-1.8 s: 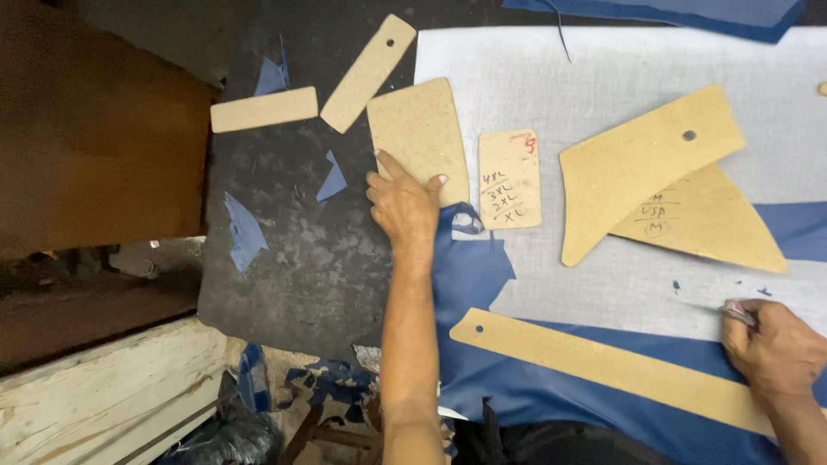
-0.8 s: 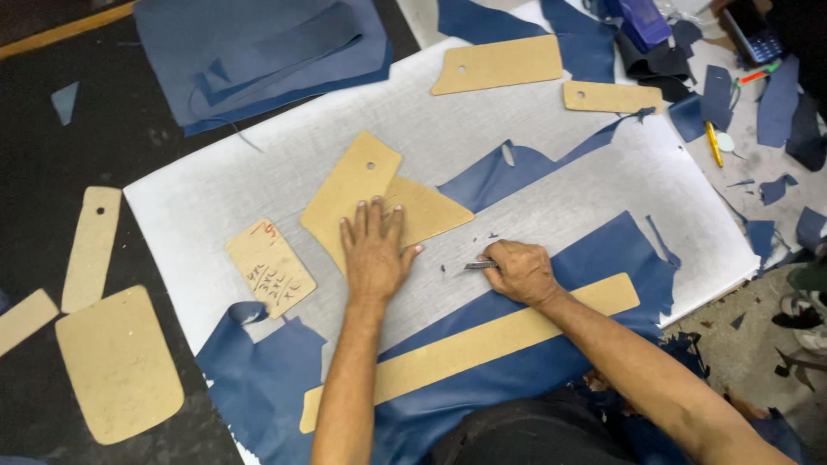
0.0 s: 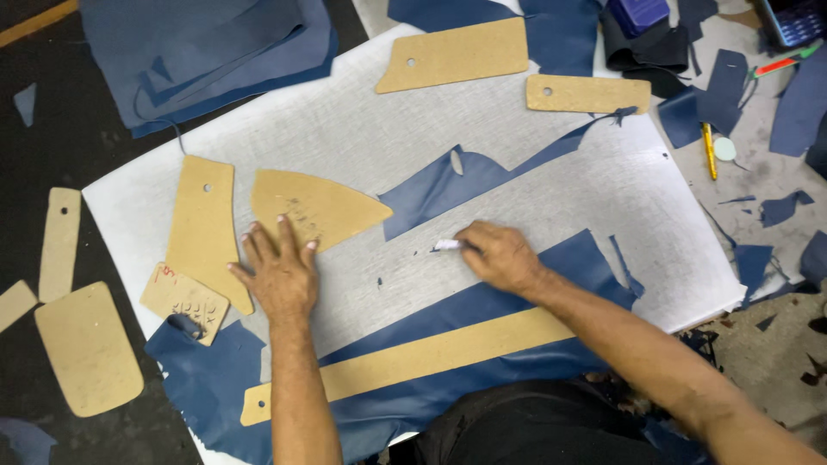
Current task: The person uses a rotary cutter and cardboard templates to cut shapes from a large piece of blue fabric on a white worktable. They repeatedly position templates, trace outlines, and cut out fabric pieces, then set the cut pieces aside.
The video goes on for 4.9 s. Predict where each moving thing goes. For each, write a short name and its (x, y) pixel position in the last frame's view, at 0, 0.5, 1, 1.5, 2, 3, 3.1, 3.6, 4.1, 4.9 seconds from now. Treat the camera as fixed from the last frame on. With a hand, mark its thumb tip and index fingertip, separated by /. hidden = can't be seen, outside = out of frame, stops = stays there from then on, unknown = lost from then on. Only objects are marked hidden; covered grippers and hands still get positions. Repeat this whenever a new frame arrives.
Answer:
metal cutting knife: (448, 244) (593, 91) (478, 189) (462, 225) (425, 175) (451, 176) (447, 174) (496, 232) (402, 218) (451, 217)
rounded triangular cardboard template: (313, 211) (269, 194) (257, 184) (244, 205) stops
short rounded cardboard strip template with hole: (588, 94) (563, 94) (472, 186) (395, 218) (399, 217) (397, 219) (398, 219) (398, 216) (351, 191) (332, 214)
narrow blue fabric scrap with long tail: (459, 181) (459, 181) (459, 181) (459, 181) (459, 181) (459, 181) (459, 181) (459, 181) (459, 181) (477, 190)
left hand: (311, 240)/(279, 216) (274, 223)/(236, 211) (266, 214)/(229, 200) (448, 250)/(412, 207) (457, 250)/(413, 208) (449, 226)/(429, 187) (448, 227)/(434, 189) (369, 228)/(380, 199) (390, 224)/(372, 209) (414, 209)/(405, 198)
right hand: (465, 250)/(460, 241) (599, 102)/(598, 69) (496, 179)/(491, 177) (469, 239)/(465, 215) (444, 183)/(427, 173) (464, 195)/(452, 173) (459, 195)/(450, 173) (512, 250)/(500, 228) (405, 229)/(401, 209) (463, 221)/(470, 213)

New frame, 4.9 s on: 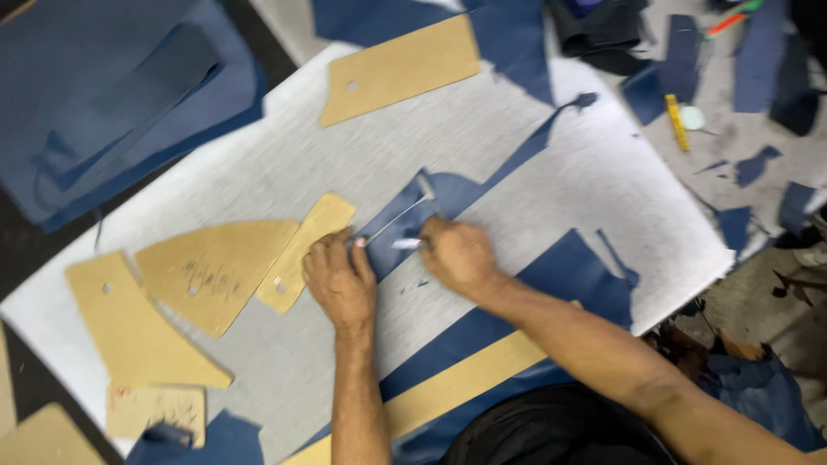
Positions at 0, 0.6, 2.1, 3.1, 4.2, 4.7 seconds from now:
metal cutting knife: (408, 243) (618, 128) (475, 147) (549, 175) (546, 167) (370, 378)
short rounded cardboard strip template with hole: (305, 252) (305, 252) (305, 252) (282, 239) (271, 245) (271, 245)
long cardboard strip template: (439, 391) (439, 391) (439, 391) (439, 391) (439, 391) (456, 310)
narrow blue fabric scrap with long tail: (439, 200) (470, 198) (153, 454) stops
fin-shaped ragged blue fabric scrap: (514, 45) (514, 45) (422, 223) (439, 215) (346, 309) outside
small rectangular blue fabric piece: (392, 252) (678, 131) (678, 131) (678, 131) hidden hidden
left hand: (363, 245)/(351, 235) (469, 209)/(438, 191) (469, 307)/(438, 256) (284, 281)/(266, 267) (308, 350)/(301, 352) outside
right hand: (422, 244)/(428, 235) (623, 137)/(628, 106) (474, 148)/(483, 142) (550, 175)/(550, 177) (543, 197)/(548, 194) (372, 383)/(369, 368)

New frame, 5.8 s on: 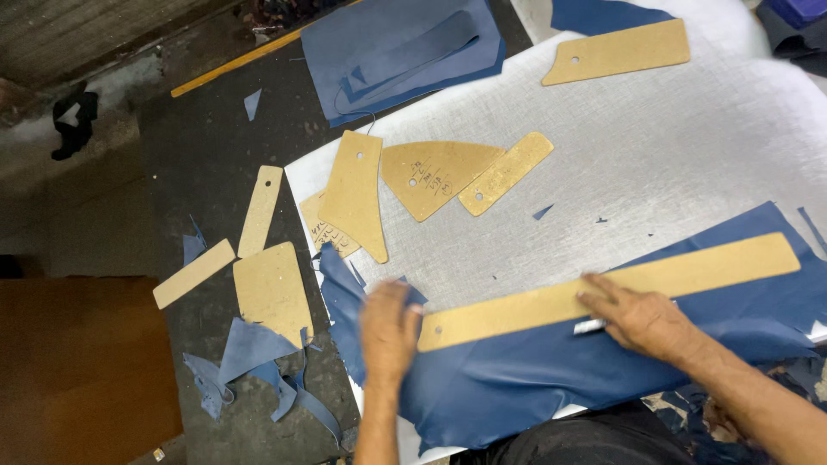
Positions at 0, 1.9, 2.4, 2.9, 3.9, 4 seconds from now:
metal cutting knife: (591, 325) (743, 187) (724, 137) (684, 158) (698, 95) (700, 98)
large blue fabric piece: (562, 351) (537, 233) (537, 271) (496, 266) (510, 240) (516, 240)
left hand: (419, 307)/(403, 284) (637, 287)/(631, 244) (330, 299)/(311, 310) (271, 273)/(251, 279) (751, 263)/(731, 197) (680, 271)/(657, 211)
right hand: (612, 324)/(590, 295) (749, 188)/(751, 178) (704, 157)/(712, 166) (675, 172)/(692, 166) (683, 120)/(688, 118) (681, 120)/(686, 120)

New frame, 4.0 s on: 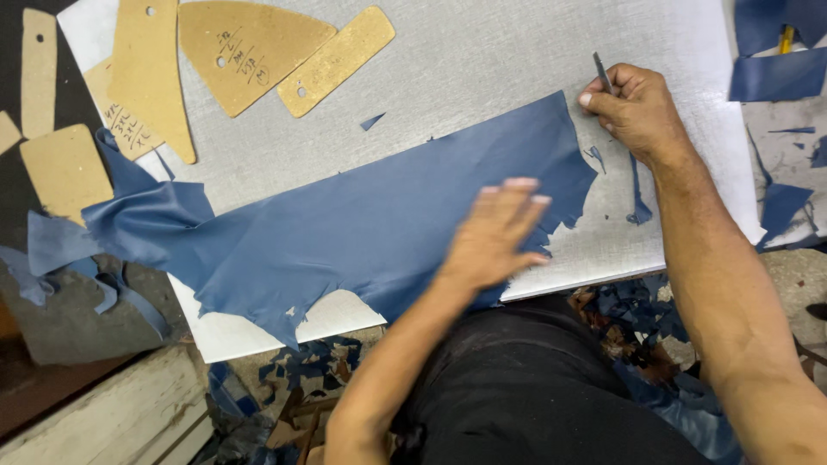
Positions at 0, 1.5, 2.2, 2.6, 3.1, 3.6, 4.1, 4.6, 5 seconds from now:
metal cutting knife: (602, 74) (608, 92) (579, 62) (622, 111) (569, 194) (539, 120) (409, 132) (575, 82) (549, 100)
curved flared cardboard template with hole: (147, 71) (153, 85) (500, 172) (497, 169) (501, 149) (477, 138) (491, 137) (484, 147) (484, 154)
large blue fabric piece: (381, 220) (362, 233) stops
left hand: (548, 261)/(541, 196) (185, 145)/(143, 147) (444, 224)/(464, 193) (486, 221)/(471, 185) (475, 207)/(454, 169) (444, 207)/(418, 173) (463, 196)/(420, 156) (460, 204)/(435, 154) (534, 171)/(546, 121)
right hand: (580, 97)/(585, 98) (611, 118)/(615, 121) (585, 71)/(594, 74) (611, 112)/(614, 109) (567, 196)/(571, 161) (560, 136)/(548, 111) (407, 149)/(387, 129) (593, 90)/(555, 83) (571, 114)/(557, 95)

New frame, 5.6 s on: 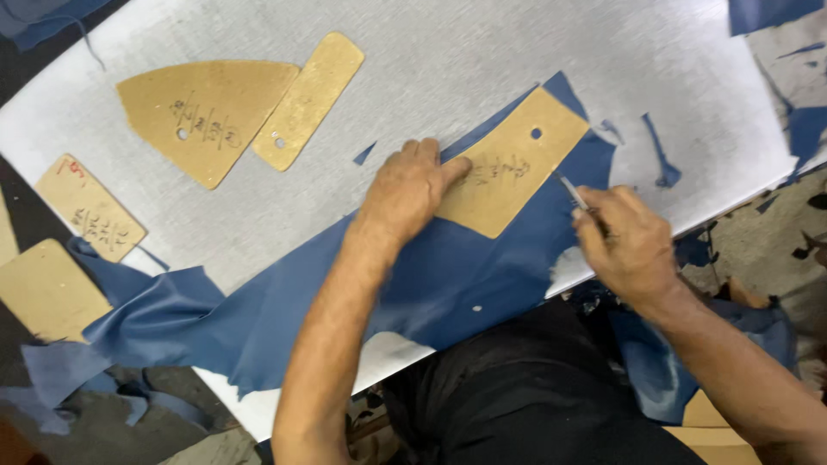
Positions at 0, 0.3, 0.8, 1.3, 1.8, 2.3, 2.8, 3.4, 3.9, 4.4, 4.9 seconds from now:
metal cutting knife: (575, 195) (379, 212) (374, 213) (405, 214) (502, 241) (567, 173) (625, 143) (600, 169) (580, 168) (596, 141) (681, 42)
curved flared cardboard template with hole: (504, 165) (502, 156) (494, 151) (489, 154) (489, 160) (476, 177) (479, 186) outside stops
large blue fabric piece: (388, 271) (388, 271) (388, 271) (388, 271) (388, 271) (388, 271) (388, 271) (398, 280) (378, 250) (373, 238) (433, 205)
thin curved blue fabric strip: hidden hidden hidden hidden hidden hidden hidden (483, 140) (213, 133) (166, 156) (166, 156)
left hand: (447, 176)/(471, 162) (408, 165)/(454, 152) (401, 164)/(444, 144) (396, 176)/(446, 148) (460, 208)/(455, 150) (485, 230)/(477, 170) (490, 207)/(463, 169) (428, 82)/(419, 80) (239, 183)/(240, 177) (318, 204)/(304, 208) (396, 180)/(373, 163)
right hand: (578, 210)/(580, 189) (385, 229)/(383, 209) (392, 229)/(382, 212) (432, 234)/(414, 207) (529, 262)/(510, 239) (540, 222)/(515, 214) (637, 149)/(637, 127) (608, 172)/(617, 159) (579, 181)/(590, 161) (596, 141)/(606, 127) (701, 52)/(717, 34)

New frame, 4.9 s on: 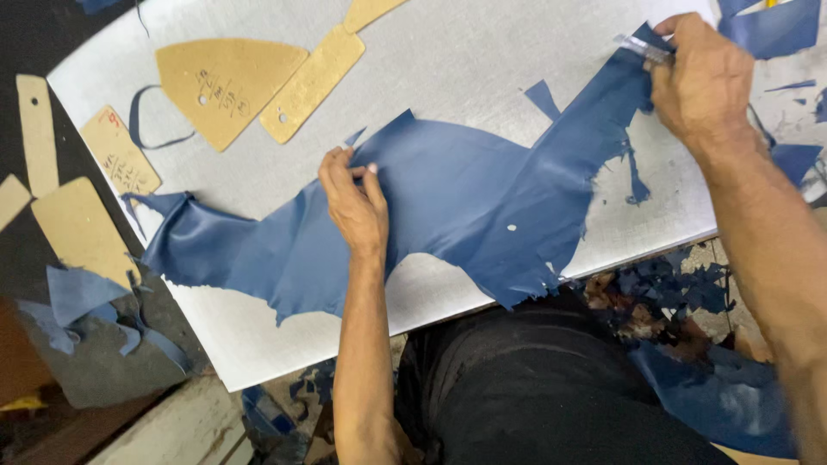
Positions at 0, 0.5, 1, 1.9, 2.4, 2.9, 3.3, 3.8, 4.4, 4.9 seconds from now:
metal cutting knife: (643, 49) (509, 18) (549, 85) (630, 219) (617, 231) (617, 150) (669, 149) (618, 224) (684, 202) (708, 135)
curved flared cardboard template with hole: (372, 10) (447, 28) (623, 19) (507, 189) (519, 173) (499, 174) (504, 167) (533, 155) (534, 153) (513, 173)
large blue fabric piece: (413, 200) (421, 251) (427, 219) (411, 220) (411, 220) (410, 202) (425, 180) stops
left hand: (371, 169)/(352, 153) (564, 328)/(569, 266) (358, 265)/(319, 239) (549, 237)/(529, 191) (530, 200)/(522, 166) (599, 182)/(558, 144) (603, 181)/(565, 143) (532, 221)/(501, 185) (505, 217)/(473, 187) (576, 199)/(526, 161)
right hand: (664, 58)/(676, 41) (519, 39)/(538, 12) outside (633, 224)/(625, 199) (623, 225)/(605, 199) (623, 156)/(632, 153) (645, 157)/(643, 133) (638, 216)/(625, 180) (664, 194)/(664, 164) (722, 161)/(716, 123)

